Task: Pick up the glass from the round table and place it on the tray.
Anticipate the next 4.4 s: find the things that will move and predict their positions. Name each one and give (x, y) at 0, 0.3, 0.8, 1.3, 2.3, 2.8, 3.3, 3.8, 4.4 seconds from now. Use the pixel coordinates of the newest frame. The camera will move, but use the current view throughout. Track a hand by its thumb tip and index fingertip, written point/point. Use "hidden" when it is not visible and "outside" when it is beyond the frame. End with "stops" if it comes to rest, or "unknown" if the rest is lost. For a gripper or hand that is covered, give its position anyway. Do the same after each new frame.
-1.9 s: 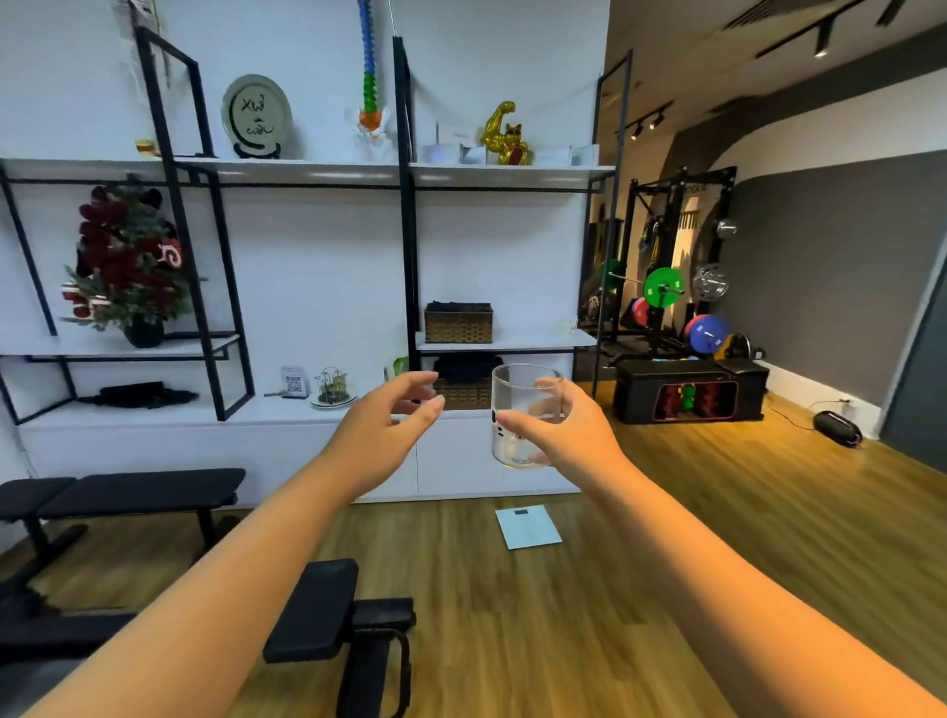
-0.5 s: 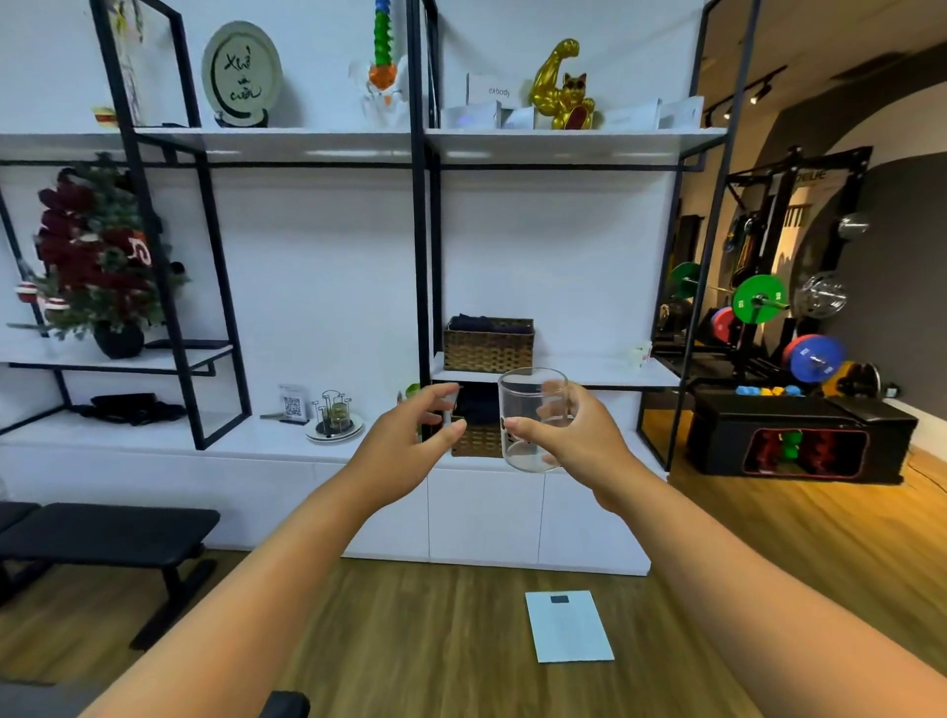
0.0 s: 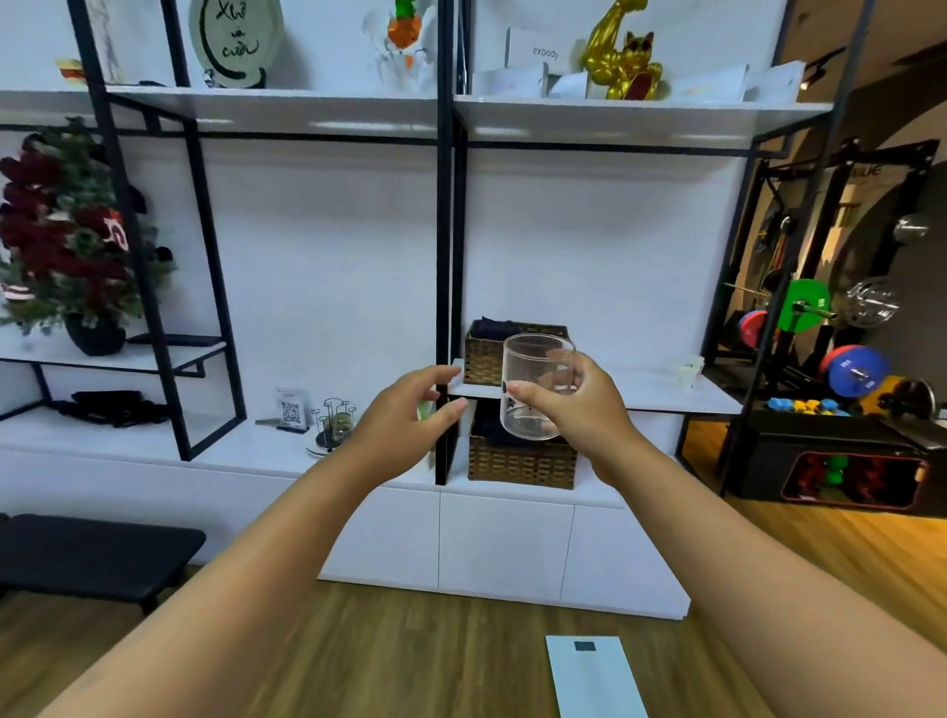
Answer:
clear drinking glass: (536, 386) (500, 347) (456, 322) (397, 314) (331, 313) (318, 315) (305, 317) (315, 323) (323, 375)
left hand: (459, 401)/(459, 370) (441, 359)/(438, 336) (415, 329)/(405, 312) (352, 321)/(340, 307) (318, 303)/(315, 299) (328, 307)/(307, 300) (309, 311)/(303, 306) (309, 315)/(309, 316) (321, 384)/(311, 364)
right hand: (510, 385)/(539, 358) (478, 342)/(499, 323) (446, 322)/(455, 306) (386, 312)/(396, 301) (319, 311)/(332, 305) (315, 320)/(323, 311) (303, 324)/(321, 324) (320, 322)/(323, 331) (313, 376)/(331, 364)

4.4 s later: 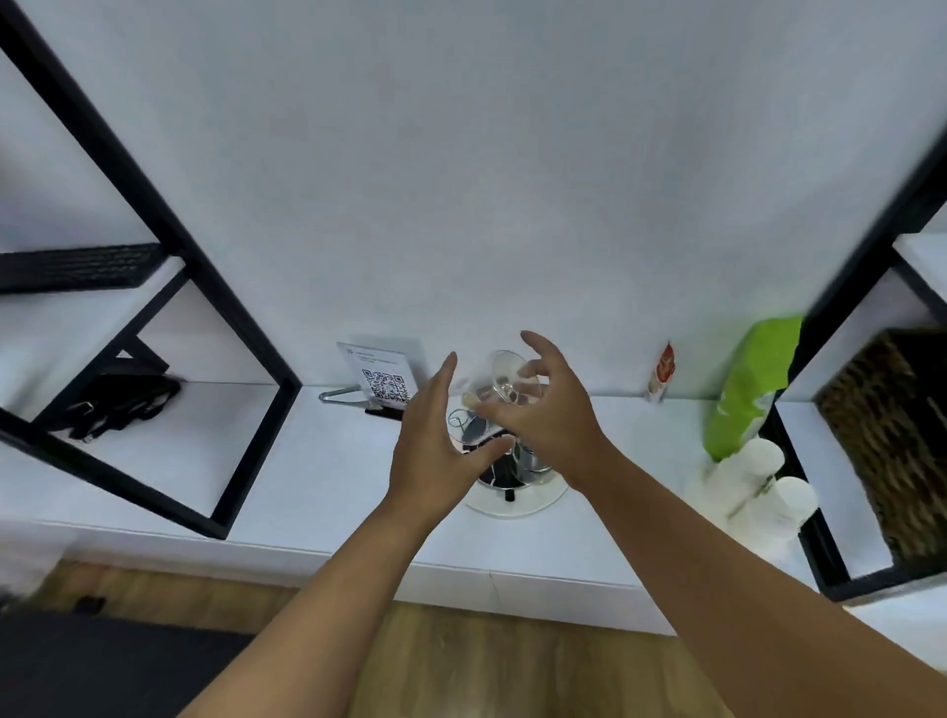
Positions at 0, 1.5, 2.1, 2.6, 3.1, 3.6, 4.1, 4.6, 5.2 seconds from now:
clear drinking glass: (503, 388) (483, 444) (488, 452) (492, 452) (493, 456) (490, 455) (513, 456) (528, 452) (531, 453)
smoky tinted glass: (531, 462) (531, 450) (531, 449) (533, 444) (533, 442) (536, 412) stops
left hand: (514, 438)/(455, 354) (510, 467)/(475, 425) (513, 475)/(480, 435) (518, 474)/(484, 435) (519, 483)/(479, 437) (461, 430)/(466, 412) (477, 449)/(473, 431) (492, 458)/(484, 437) (466, 443)/(455, 406)
right hand: (477, 407)/(515, 337) (524, 458)/(530, 417) (530, 459)/(530, 421) (534, 454)/(532, 419) (536, 456)/(533, 417) (485, 476)/(503, 426) (506, 478)/(521, 425) (517, 470)/(528, 424) (508, 445)/(522, 395)

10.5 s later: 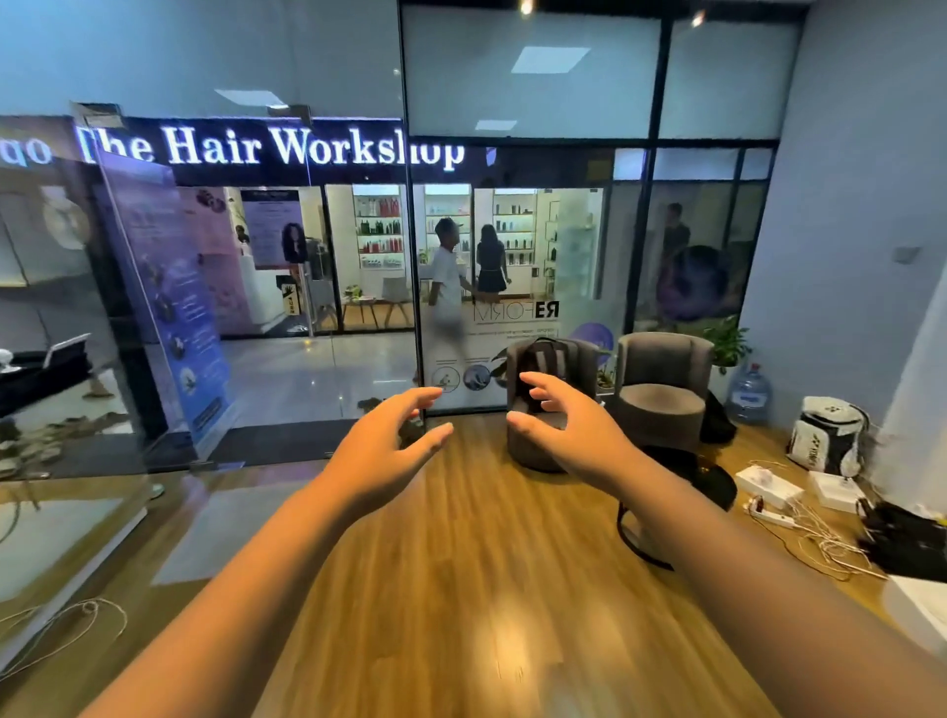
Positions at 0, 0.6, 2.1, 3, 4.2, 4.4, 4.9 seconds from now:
left hand: (452, 422)/(446, 384) (521, 333)/(517, 315) (601, 293)/(604, 284) (641, 316)/(650, 311) (690, 379)/(703, 374) (692, 397)/(707, 393) (697, 435)/(715, 429)
right hand: (512, 409)/(522, 368) (557, 335)/(564, 314) (630, 296)/(640, 288) (658, 317)/(674, 313) (693, 380)/(719, 380) (694, 396)/(723, 397) (696, 430)/(724, 432)

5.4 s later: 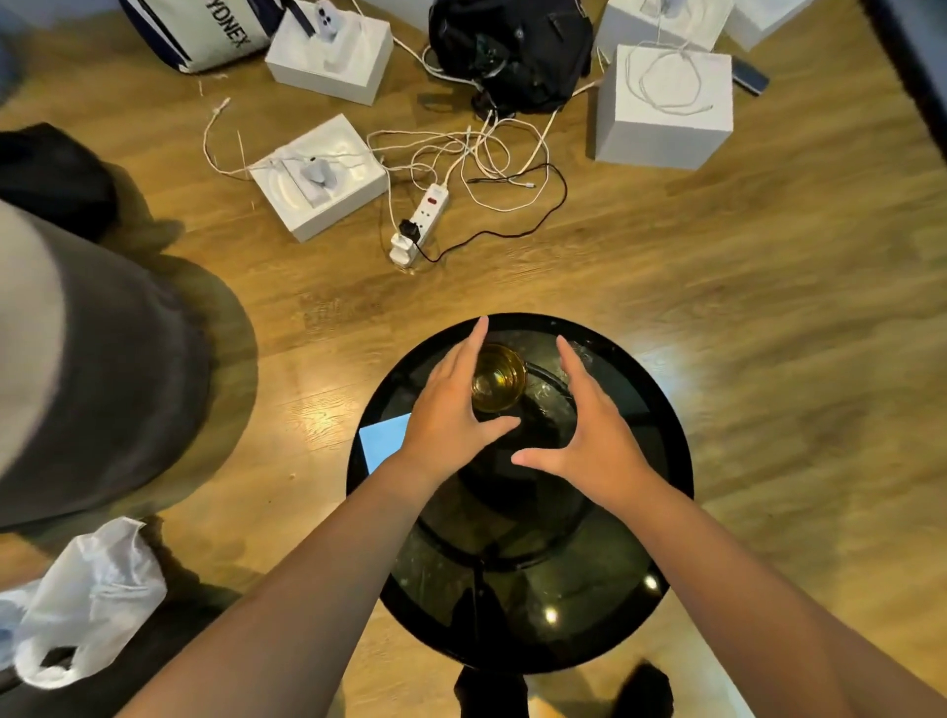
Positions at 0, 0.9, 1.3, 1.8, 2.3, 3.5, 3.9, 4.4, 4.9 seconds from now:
amber glass with brown sleeve: (494, 378) (527, 372) (793, 286) hidden hidden hidden hidden hidden hidden
left hand: (520, 419)/(480, 315) (569, 429)/(525, 278) outside unknown
right hand: (507, 458)/(559, 335) (541, 460)/(629, 302) (808, 540)/(906, 195) unknown

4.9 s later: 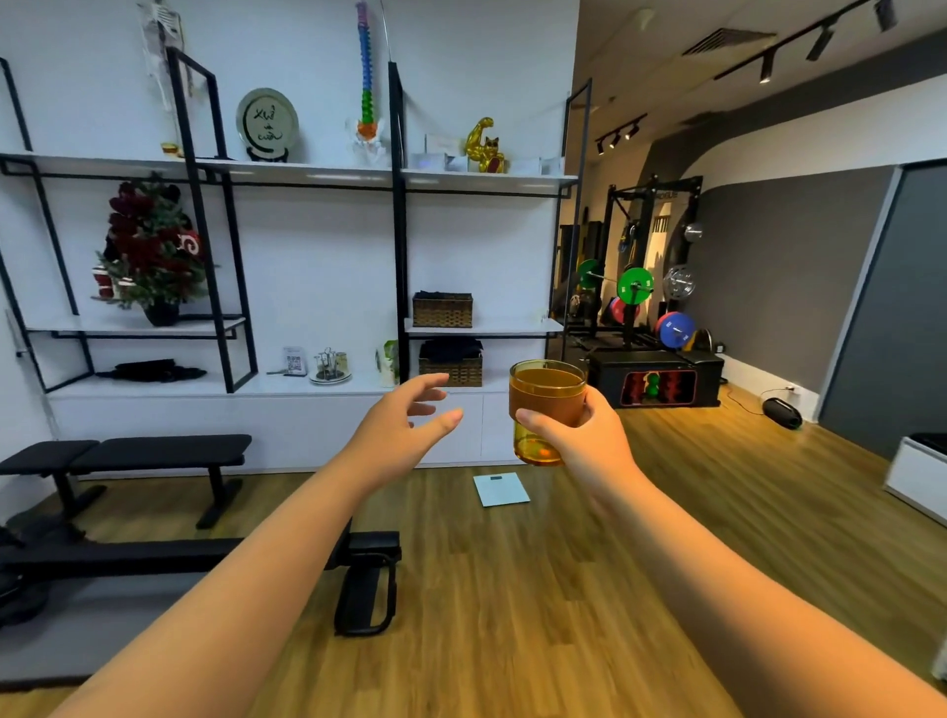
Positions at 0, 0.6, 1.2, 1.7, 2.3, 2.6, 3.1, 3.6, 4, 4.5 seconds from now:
amber glass with brown sleeve: (546, 412) (511, 349) (535, 310) (514, 298) (480, 285) (471, 281) (454, 271) (414, 265) (383, 273) (349, 277)
left hand: (458, 409)/(448, 375) (458, 344)/(454, 327) (490, 315)/(483, 303) (473, 298)/(468, 289) (447, 287)/(443, 280) (444, 284)/(439, 277) (432, 271)/(426, 265) (396, 263)/(390, 257) (369, 271)/(362, 265) (346, 283)/(336, 274)
right hand: (517, 413)/(553, 383) (494, 346)/(517, 332) (524, 307)/(540, 298) (504, 294)/(515, 288) (472, 283)/(482, 278) (465, 279)/(471, 275) (449, 269)/(451, 266) (410, 264)/(414, 261) (378, 273)/(383, 269) (345, 276)/(347, 272)

